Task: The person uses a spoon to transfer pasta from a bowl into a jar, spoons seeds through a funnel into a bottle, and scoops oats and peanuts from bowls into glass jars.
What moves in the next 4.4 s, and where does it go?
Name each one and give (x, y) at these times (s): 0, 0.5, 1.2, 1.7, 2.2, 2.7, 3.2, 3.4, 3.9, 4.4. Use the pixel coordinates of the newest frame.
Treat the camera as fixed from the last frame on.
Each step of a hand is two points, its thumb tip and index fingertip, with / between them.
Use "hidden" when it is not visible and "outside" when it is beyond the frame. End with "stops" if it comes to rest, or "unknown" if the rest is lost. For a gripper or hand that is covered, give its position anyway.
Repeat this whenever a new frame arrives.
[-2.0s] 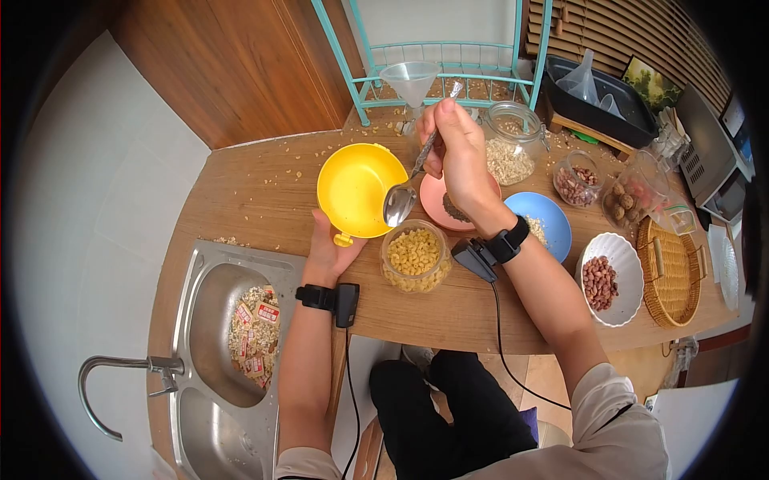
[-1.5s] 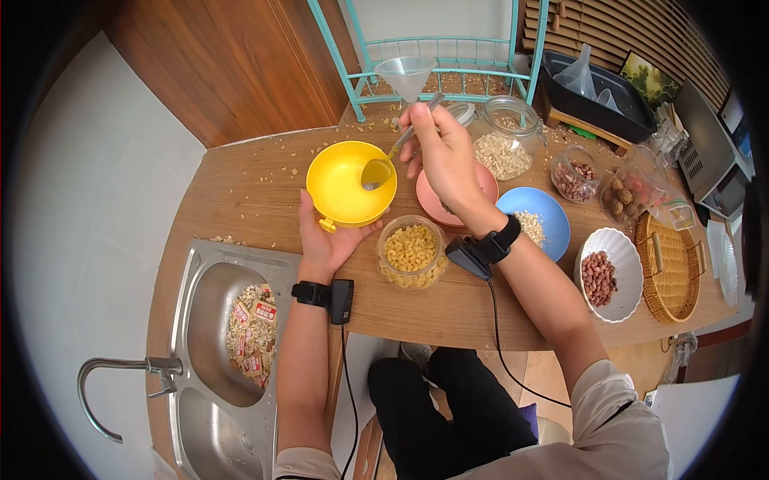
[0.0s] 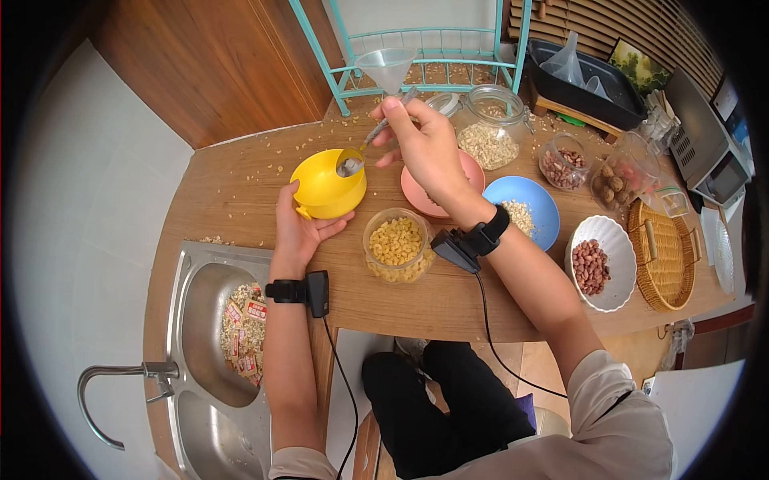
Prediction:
yellow bowl: (328, 184) (328, 204) stops
metal spoon: (374, 133) (365, 138) (367, 126) (367, 128) (402, 114) (511, 37) (556, 25) (562, 30) (582, 45) (593, 41)
clear jar of pasta: (398, 245) (398, 245) (398, 245) (375, 254) (343, 264) (378, 294) stops
pink bowl of seeds: (430, 188) (430, 188) (430, 188) (430, 188) (430, 188) (438, 183) (435, 213) (432, 230) (435, 205) (438, 196)
left hand: (295, 178)/(330, 179) (295, 194)/(311, 212) (409, 246)/(364, 210) (390, 273)/(355, 228) (364, 279)/(332, 235) (417, 199)/(396, 196) (417, 240)/(398, 227) (408, 259)/(386, 235) (415, 237)/(394, 221) (400, 132)/(362, 117)
right hand: (389, 101)/(375, 118) (367, 119)/(364, 129) (380, 96)/(374, 110) (381, 94)/(373, 109) (407, 73)/(397, 85) (490, 40)/(487, 52) (543, 35)/(535, 49) (546, 40)/(542, 52) (562, 55)/(555, 64) (581, 49)/(571, 60)

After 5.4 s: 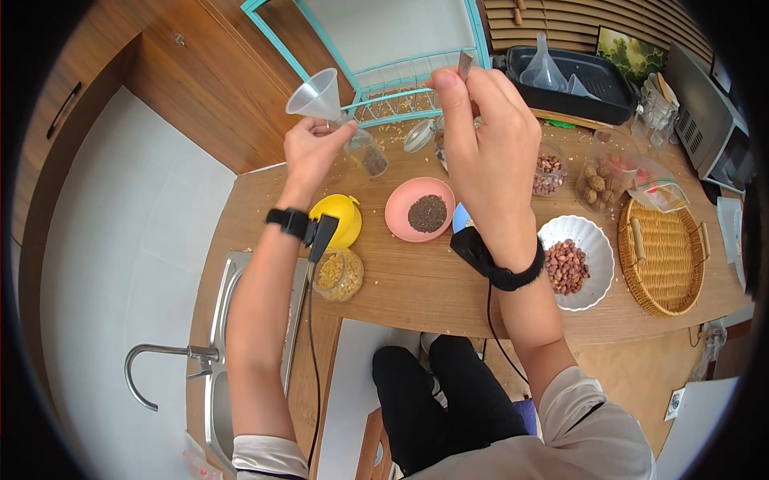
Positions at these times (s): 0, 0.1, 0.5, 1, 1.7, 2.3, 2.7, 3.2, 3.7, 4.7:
yellow bowl: (338, 218) (338, 218) (338, 218) (338, 218) (338, 218) (335, 201) (330, 196) (316, 198) (316, 198) hidden
metal spoon: (464, 67) (467, 65) (447, 70) (434, 71) (419, 74) (420, 74) (426, 73) (407, 135) (399, 131) (353, 152)
clear jar of pasta: (338, 274) (338, 274) (338, 274) (338, 274) (329, 282) (331, 254) (304, 258) (304, 258) (304, 258) hidden
pink bowl of seeds: (419, 209) (419, 209) (419, 209) (419, 209) (419, 209) (419, 209) (419, 209) (408, 210) (371, 189) (331, 204)
clear plastic funnel: (316, 97) (312, 114) (357, 236) (387, 257) (383, 251) stops
small clear bottle: (364, 152) (360, 169) (402, 283) (424, 290) stops
left hand: (353, 127)/(337, 127) (351, 151)/(337, 147) (395, 275)/(385, 253) (416, 289)/(404, 258) (348, 271)/(319, 236) (347, 239)/(329, 210) (365, 230)/(348, 207) (383, 226)/(384, 227) (342, 202)/(351, 204) (272, 210)/(306, 199)
right hand: (443, 79)/(445, 85) (447, 77)/(449, 83) (430, 83)/(436, 89) (412, 87)/(415, 91) (400, 90)/(409, 97) (398, 91)/(410, 98) (403, 91)/(410, 97) (395, 94)/(408, 101) (403, 90)/(405, 96) (378, 105)/(368, 128)

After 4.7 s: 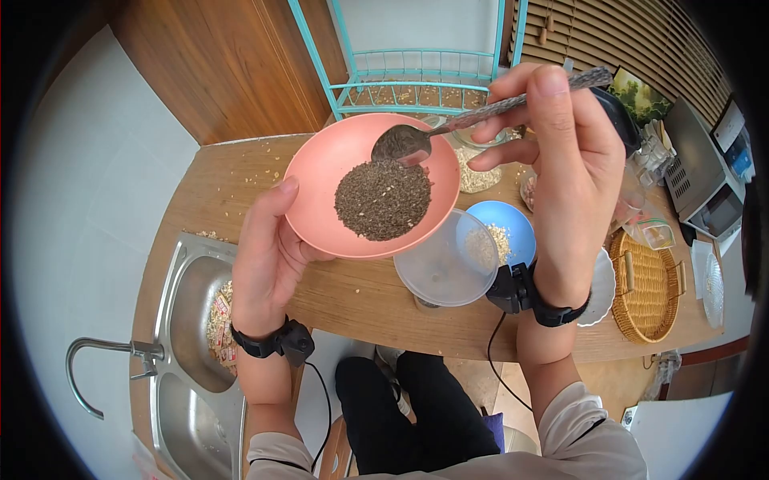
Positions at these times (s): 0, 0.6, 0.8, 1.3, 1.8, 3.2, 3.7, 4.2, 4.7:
metal spoon: (475, 116) (494, 121) (514, 125) (539, 116) (489, 110) (528, 135) (531, 162) (516, 125) (532, 138)
pink bowl of seeds: (371, 185) (380, 159) (396, 151) (390, 150) (391, 157) (388, 148) (379, 146) stops
left hand: (276, 179)/(323, 173) (298, 173)/(331, 162) (311, 167)/(338, 155) (307, 171)/(334, 156) (314, 173)/(340, 157) (310, 173)/(335, 154) stops
right hand: (556, 73)/(500, 94) (605, 85)/(539, 92) (634, 102)/(567, 102) (636, 104)/(568, 97) (587, 88)/(517, 93) (640, 118)/(576, 125) (654, 132)/(590, 144) (624, 106)/(567, 116) (645, 121)/(585, 128)

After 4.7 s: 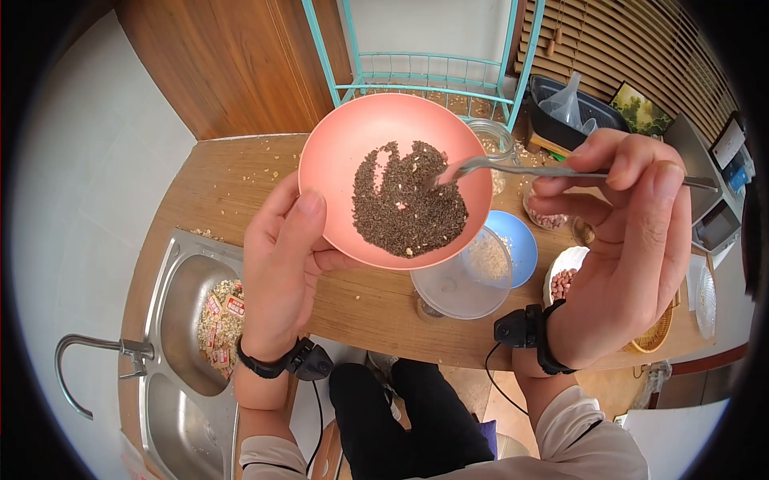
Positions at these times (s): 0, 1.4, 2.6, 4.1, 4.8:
metal spoon: (553, 172) (544, 153) (522, 144) (572, 199) (601, 194)
pink bowl of seeds: (395, 181) (402, 180) (399, 174) (386, 163) (392, 168)
left hand: (307, 188)/(336, 166) (311, 184)/(344, 168) (312, 182)/(342, 167) (291, 174)/(331, 162) (306, 178)/(335, 164)
right hand: (672, 167)/(608, 165) (646, 108)/(597, 114) (582, 86)/(560, 96) (643, 137)/(601, 150) (714, 213)/(677, 186)

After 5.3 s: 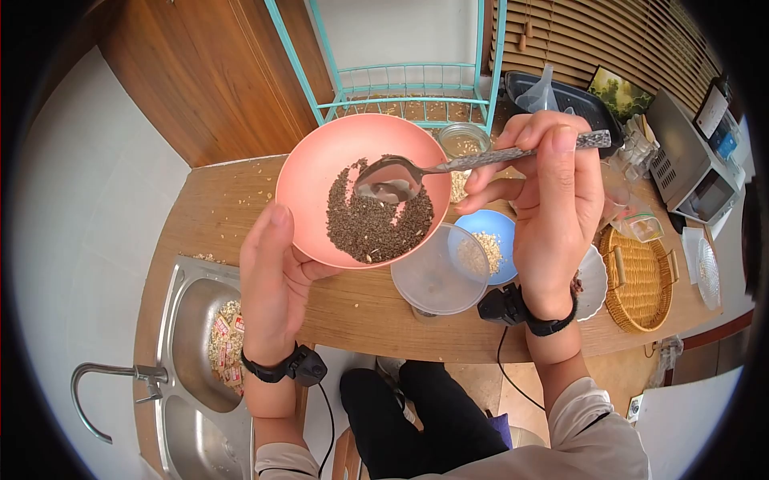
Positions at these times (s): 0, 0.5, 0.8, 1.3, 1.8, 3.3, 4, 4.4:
metal spoon: (481, 160) (461, 175) (463, 169) (492, 152) (504, 158) (568, 218) (526, 163) (488, 150)
right hand: (566, 133)/(520, 134) (556, 117)/(508, 136) (559, 111)/(514, 132) (595, 113)/(552, 126) (607, 113)/(567, 125) (650, 179)/(598, 182) (638, 188)/(587, 153) (569, 157)/(523, 135)

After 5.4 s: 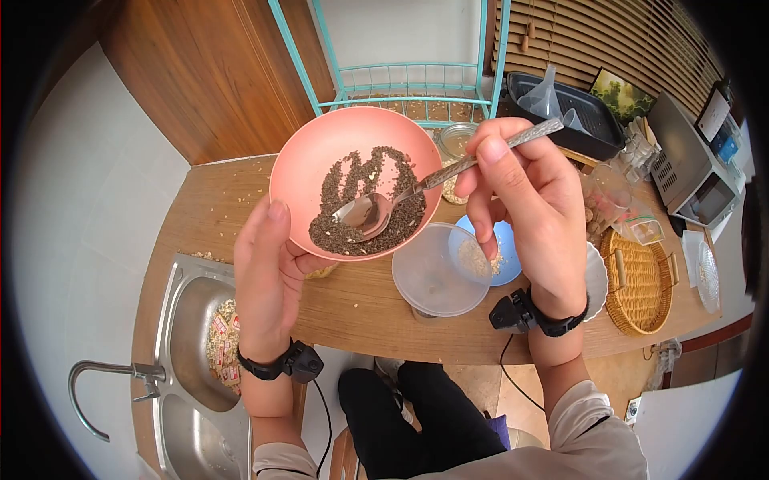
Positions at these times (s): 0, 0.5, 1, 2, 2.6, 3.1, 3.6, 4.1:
metal spoon: (445, 174) (451, 164) (479, 161) (504, 155) (518, 167) (522, 172) (537, 182) (553, 159)
pink bowl of seeds: (356, 184) (361, 187) (365, 190) (351, 180) (337, 173) (340, 175) (343, 177) (357, 186)
left hand: (275, 200)/(307, 184) (275, 201)/(309, 189) (278, 200)/(316, 191) (266, 195)/(307, 184) (253, 193)/(292, 180) (255, 195)/(295, 182) (258, 195)/(300, 181) (268, 204)/(304, 186)
right hand: (490, 141)/(468, 144) (529, 117)/(493, 137) (559, 110)/(524, 123) (571, 102)/(542, 119) (568, 103)/(546, 124) (562, 106)/(539, 131) (580, 130)/(543, 145) (657, 159)/(617, 143)

